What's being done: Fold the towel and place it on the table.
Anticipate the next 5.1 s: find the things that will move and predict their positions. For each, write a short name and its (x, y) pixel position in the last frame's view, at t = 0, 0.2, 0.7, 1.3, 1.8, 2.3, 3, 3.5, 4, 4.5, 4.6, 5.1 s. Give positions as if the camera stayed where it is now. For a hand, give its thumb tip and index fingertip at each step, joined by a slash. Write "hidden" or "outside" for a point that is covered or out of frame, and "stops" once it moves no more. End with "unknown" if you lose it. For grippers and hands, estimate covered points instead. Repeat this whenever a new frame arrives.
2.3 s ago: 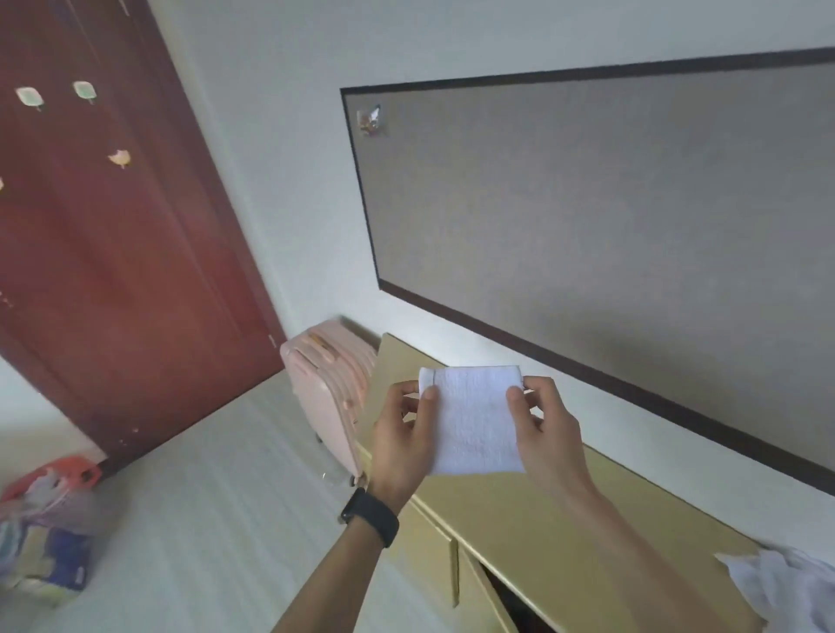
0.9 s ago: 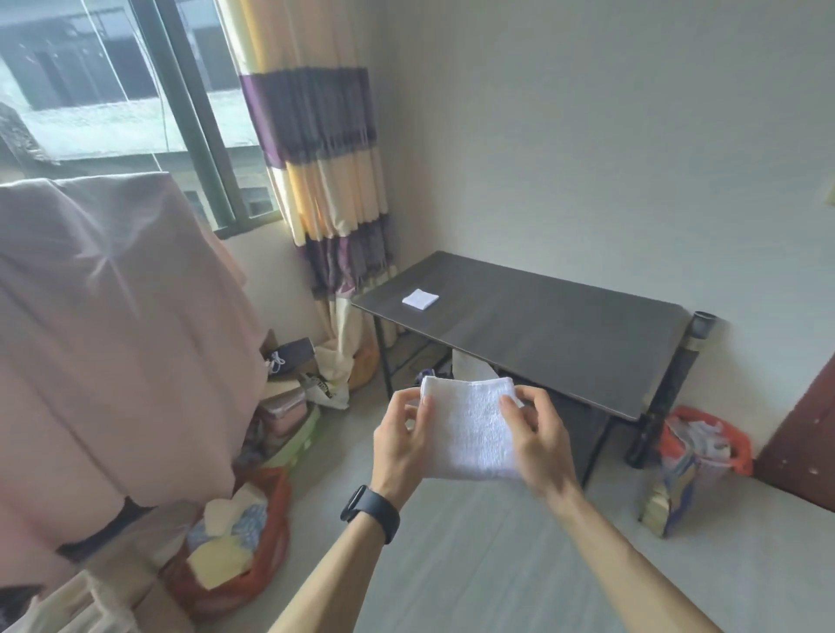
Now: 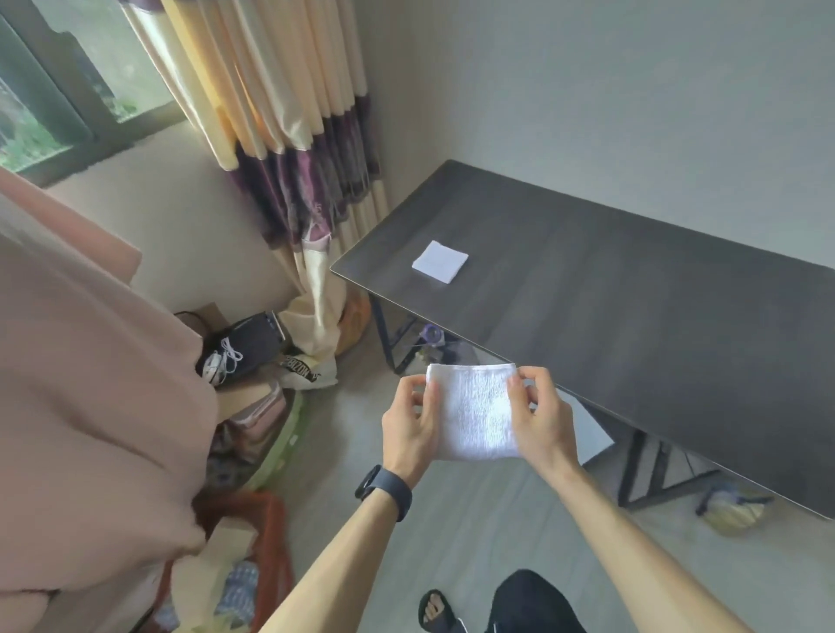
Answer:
white square towel: (474, 411) (466, 367) (474, 269) (492, 265) (491, 260) (492, 268) (490, 252) hidden hidden hidden hidden hidden
left hand: (435, 378)/(438, 388) (437, 341)/(439, 349) (455, 262)/(455, 268) (480, 263)/(477, 269) (477, 266)/(473, 260) (483, 284)/(487, 266) (516, 279)/(528, 270) (717, 436)/(785, 447) unknown
right hand: (514, 379)/(514, 386) (502, 351)/(501, 358) (500, 275)/(498, 279) (518, 277)/(517, 285) (516, 275)/(526, 279) (501, 287)/(516, 280) (550, 293)/(553, 294) (716, 542)/(751, 564) unknown

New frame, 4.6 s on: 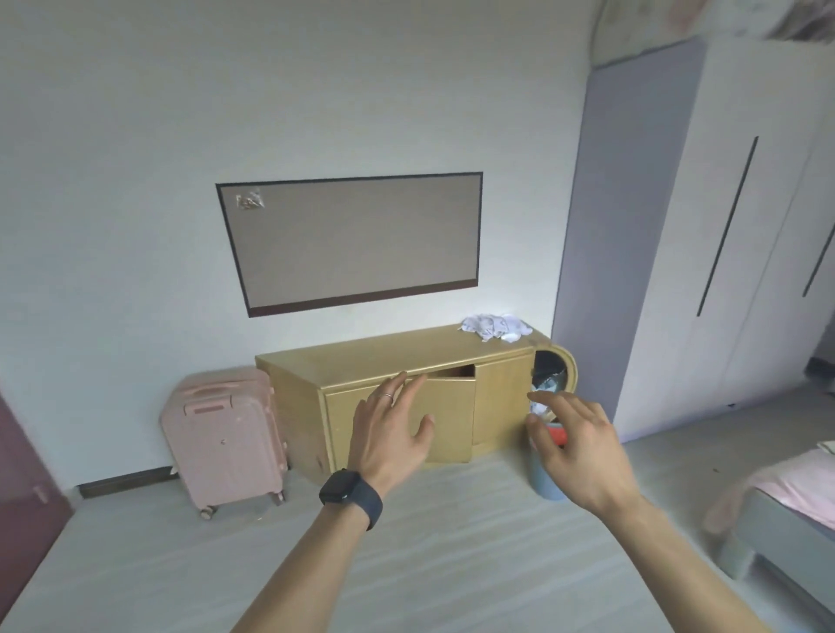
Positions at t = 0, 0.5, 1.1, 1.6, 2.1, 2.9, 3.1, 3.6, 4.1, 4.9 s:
white square towel: hidden hidden hidden hidden hidden (496, 310) (490, 300) (462, 283) (434, 300) (418, 294)
left hand: (429, 412)/(422, 372) (443, 329)/(443, 309) (459, 310)/(458, 298) (462, 318)/(461, 311) (461, 330)/(458, 326) (461, 343)/(457, 339) (457, 335)/(454, 336) (456, 285)/(456, 286) (420, 291)/(419, 297) (394, 305)/(398, 299)
right hand: (534, 417)/(530, 398) (505, 324)/(504, 319) (501, 303)/(500, 298) (493, 310)/(493, 309) (492, 316)/(496, 318) (499, 317)/(499, 317) (493, 299)/(497, 300) (460, 276)/(460, 274) (446, 287)/(447, 291) (441, 292)/(438, 290)

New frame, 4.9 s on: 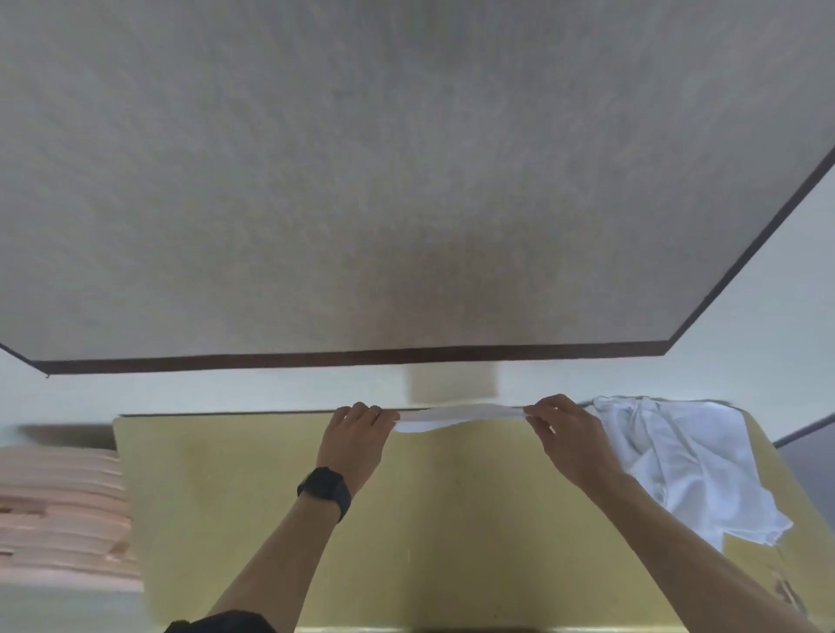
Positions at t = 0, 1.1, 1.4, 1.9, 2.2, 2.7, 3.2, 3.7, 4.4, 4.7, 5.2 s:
white square towel: (459, 415) (468, 523) (467, 524) (467, 524) (467, 522) (459, 513) (462, 508) (470, 556) (467, 517) stops
left hand: (373, 447)/(389, 430) (407, 493)/(409, 489) (406, 488)/(409, 484) (406, 491)/(407, 490) (439, 520)/(438, 491) (432, 545)/(428, 520) (449, 603)/(448, 558) (431, 621)/(448, 615) (441, 488)/(440, 498) (441, 483)/(437, 493) (442, 480)/(435, 494)
right hand: (535, 422)/(529, 415) (524, 495)/(522, 494) (522, 493)/(518, 488) (519, 488)/(519, 487) (496, 525)/(508, 502) (478, 491)/(485, 470) (483, 566)/(487, 528) outside/(492, 610) (494, 491)/(490, 495) (498, 489)/(497, 497) (497, 489)/(501, 495)

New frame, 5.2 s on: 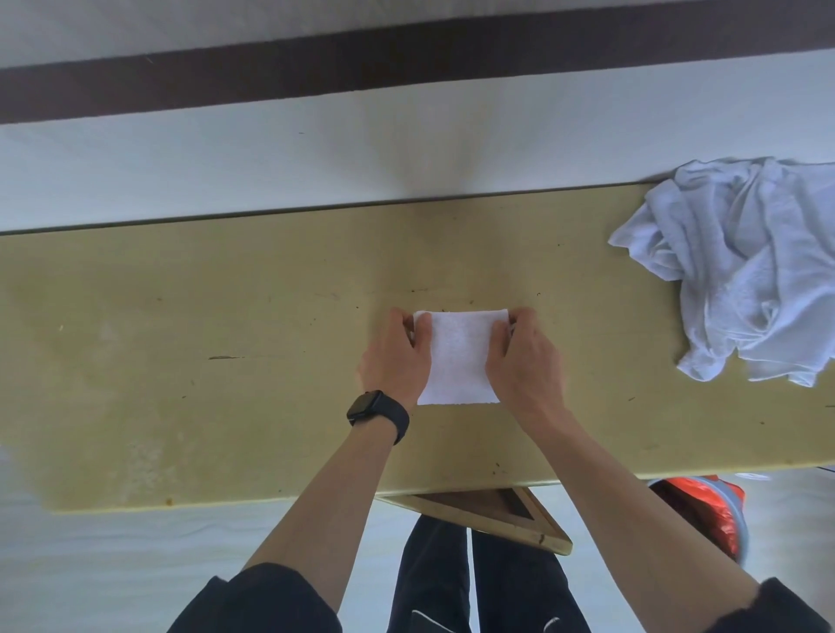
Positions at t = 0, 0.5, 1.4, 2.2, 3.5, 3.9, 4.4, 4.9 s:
white square towel: (461, 358) (462, 353) (457, 416) (473, 383) hidden hidden hidden hidden
left hand: (421, 314)/(412, 333) (449, 365)/(439, 320) (423, 405)/(397, 403) (393, 347)/(397, 353) unknown
right hand: (506, 322)/(511, 327) (482, 354)/(497, 314) (483, 403)/(511, 384) (544, 349)/(537, 359) unknown

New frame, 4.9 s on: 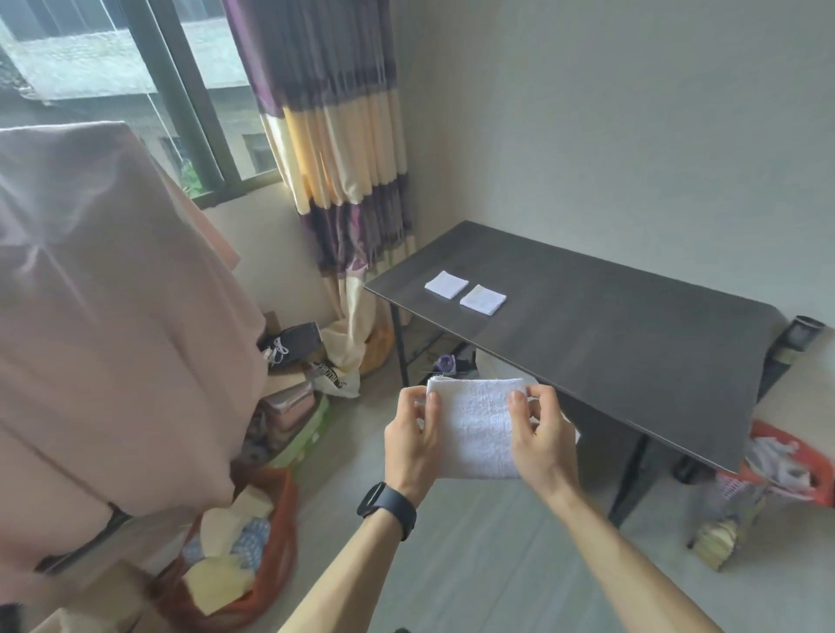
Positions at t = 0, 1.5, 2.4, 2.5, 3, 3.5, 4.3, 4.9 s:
white square towel: (476, 428) (437, 221) (441, 237) (441, 237) (442, 235) (443, 243) (454, 235) hidden
left hand: (434, 394)/(436, 403) (436, 255)/(435, 262) (438, 267)/(436, 272) (438, 268)/(436, 272) (442, 278)/(448, 269) (442, 281)/(448, 275) (543, 317)/(567, 317) outside
right hand: (516, 395)/(515, 403) (462, 260)/(462, 265) (464, 277)/(462, 283) (464, 278)/(463, 284) (455, 277)/(464, 277) (454, 279)/(464, 281) (547, 332)/(564, 336) outside

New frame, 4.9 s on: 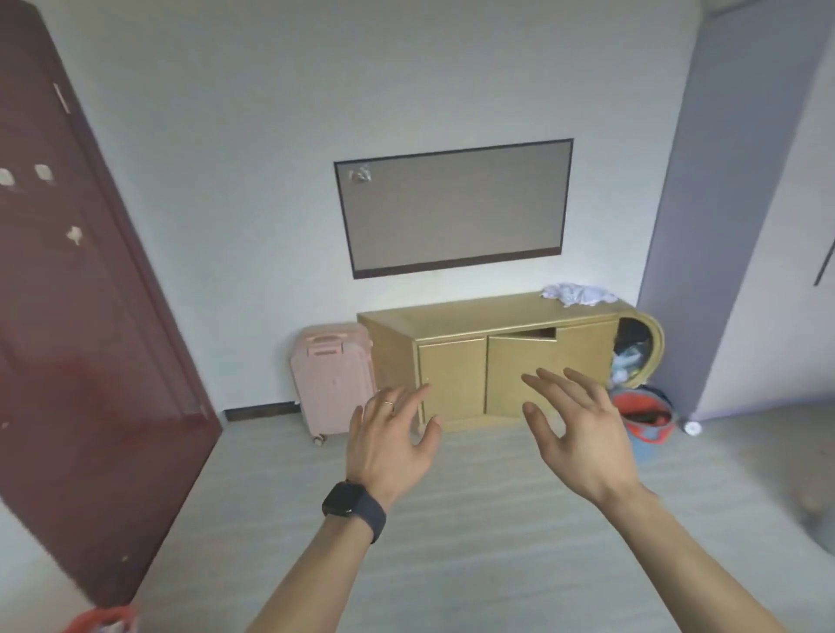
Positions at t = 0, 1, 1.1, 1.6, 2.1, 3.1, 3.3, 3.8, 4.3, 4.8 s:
white square towel: hidden hidden hidden hidden hidden (561, 249) (551, 238) (523, 254) (512, 271) (503, 263)
left hand: (434, 419)/(427, 389) (544, 252)/(539, 245) (543, 254)/(538, 248) (540, 268)/(537, 264) (549, 284)/(547, 283) (549, 273)/(539, 273) (553, 247)/(545, 249) (517, 257)/(517, 259) (500, 271)/(499, 276) (481, 265)/(483, 263)
right hand: (531, 406)/(525, 383) (599, 254)/(597, 247) (595, 254)/(593, 248) (577, 266)/(577, 263) (580, 283)/(581, 283) (562, 242)/(560, 242) (553, 232)/(550, 231) (531, 249)/(524, 245) (527, 262)/(525, 260) (521, 254)/(521, 255)

